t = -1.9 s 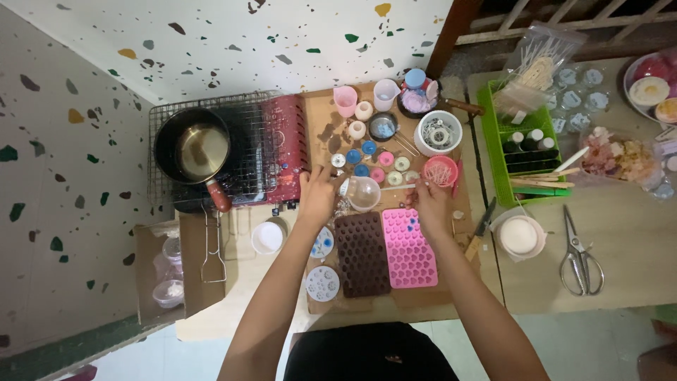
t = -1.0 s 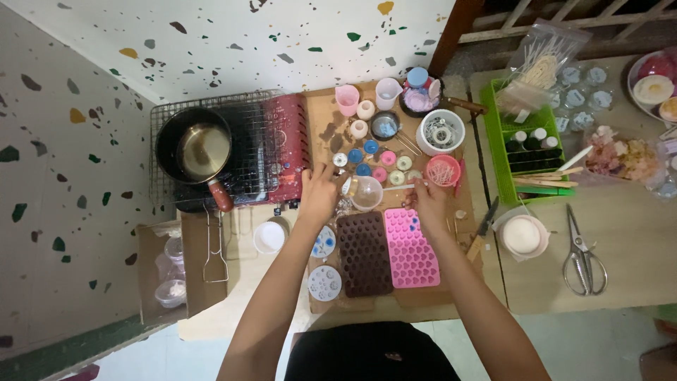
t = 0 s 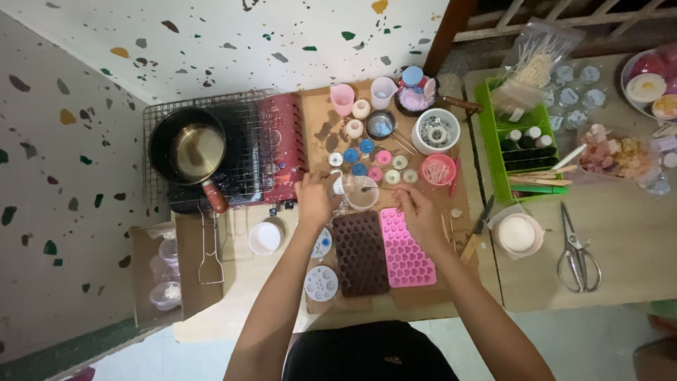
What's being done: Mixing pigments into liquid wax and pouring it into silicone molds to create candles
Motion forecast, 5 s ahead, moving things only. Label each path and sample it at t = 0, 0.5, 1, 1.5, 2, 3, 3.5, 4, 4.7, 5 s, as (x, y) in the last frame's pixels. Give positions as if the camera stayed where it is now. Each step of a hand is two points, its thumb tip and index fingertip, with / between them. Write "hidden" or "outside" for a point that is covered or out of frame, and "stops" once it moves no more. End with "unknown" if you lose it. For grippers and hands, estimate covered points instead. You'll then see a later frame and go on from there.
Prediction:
clear plastic squeeze bottle: (337, 184) (337, 186) (340, 185) (340, 184) (340, 185) (339, 184) (336, 197) (329, 231) (344, 238) (358, 239)
metal spoon: (381, 189) (380, 210) (391, 193) (393, 190) (393, 189) (387, 185) (365, 187) stops
left hand: (340, 200)/(340, 178) (338, 198)/(338, 178) (337, 194)/(345, 177) (336, 187)/(346, 176) (335, 187)/(347, 174) (339, 197)/(341, 177) (345, 209)/(333, 189) (346, 244)/(325, 225) (354, 251)/(342, 227) (366, 253)/(359, 229)
right hand: (400, 192)/(393, 189) (389, 222)/(381, 214) (417, 188)/(408, 189) (420, 185)/(411, 186) (419, 184)/(410, 184) (412, 184)/(404, 182) (372, 200)/(361, 194) (354, 195)/(356, 201) (447, 189)/(459, 178) (450, 205)/(451, 208)

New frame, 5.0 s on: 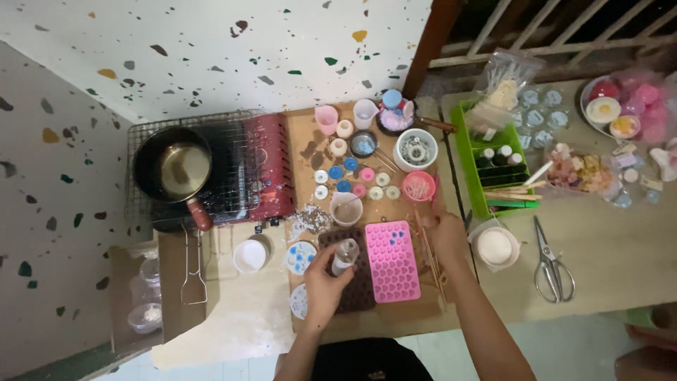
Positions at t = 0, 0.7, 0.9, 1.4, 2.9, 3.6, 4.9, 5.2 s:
clear plastic squeeze bottle: (343, 257) (362, 269) (362, 278) (383, 292) (442, 181) stops
metal spoon: (348, 203) (348, 203) (348, 203) (348, 203) (339, 208) (336, 213) stops
bottle nozzle cap: hidden (381, 268) (381, 273) (407, 288) (459, 175) stops
left hand: (351, 271)/(343, 247) (359, 288)/(360, 257) (364, 296)/(362, 266) (382, 308)/(381, 281) (332, 257)/(339, 226) (335, 258)/(337, 228) stops
right hand: (430, 221)/(431, 224) (386, 264)/(401, 270) (384, 286)/(383, 262) (402, 296)/(401, 286) (345, 206)/(347, 208) (340, 215)/(348, 218) (337, 211)/(339, 214) (337, 214)/(340, 218)

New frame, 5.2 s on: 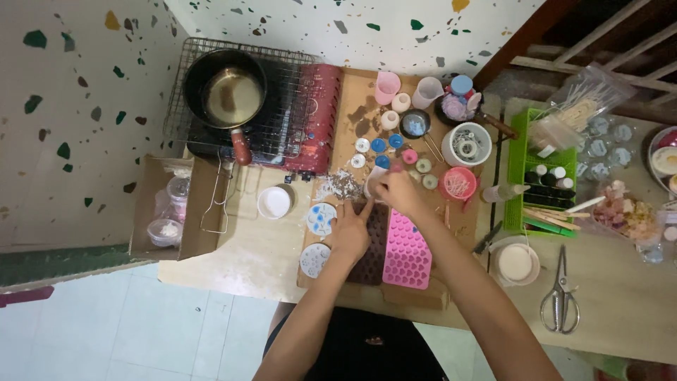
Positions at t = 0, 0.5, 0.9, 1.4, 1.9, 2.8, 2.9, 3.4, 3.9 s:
metal spoon: (380, 183) (379, 184) (391, 181) (395, 165) stops
black saucepan with wooden handle: (225, 90) (225, 90) (225, 90) (225, 90) (233, 80) (170, 59) (163, 58) (170, 54) (170, 49)
small metal melting pot with wire handle: (414, 124) (414, 124) (414, 124) (422, 116) (420, 82) (196, 79) (184, 110) stops
left hand: (361, 230)/(372, 201) (360, 228)/(372, 201) (363, 228)/(369, 202) (255, 174)/(250, 176) (241, 131)/(255, 142) (153, 132)/(173, 152) (143, 131)/(166, 153) (133, 132)/(155, 153) (131, 128)/(153, 148)
right hand: (378, 186)/(379, 190) (378, 185)/(378, 188) (391, 179)/(397, 169) (443, 139)/(444, 141) (439, 119)/(452, 129) (243, 127)/(254, 126) (268, 147)/(268, 150) (328, 170)/(325, 170) (317, 176)/(326, 177)

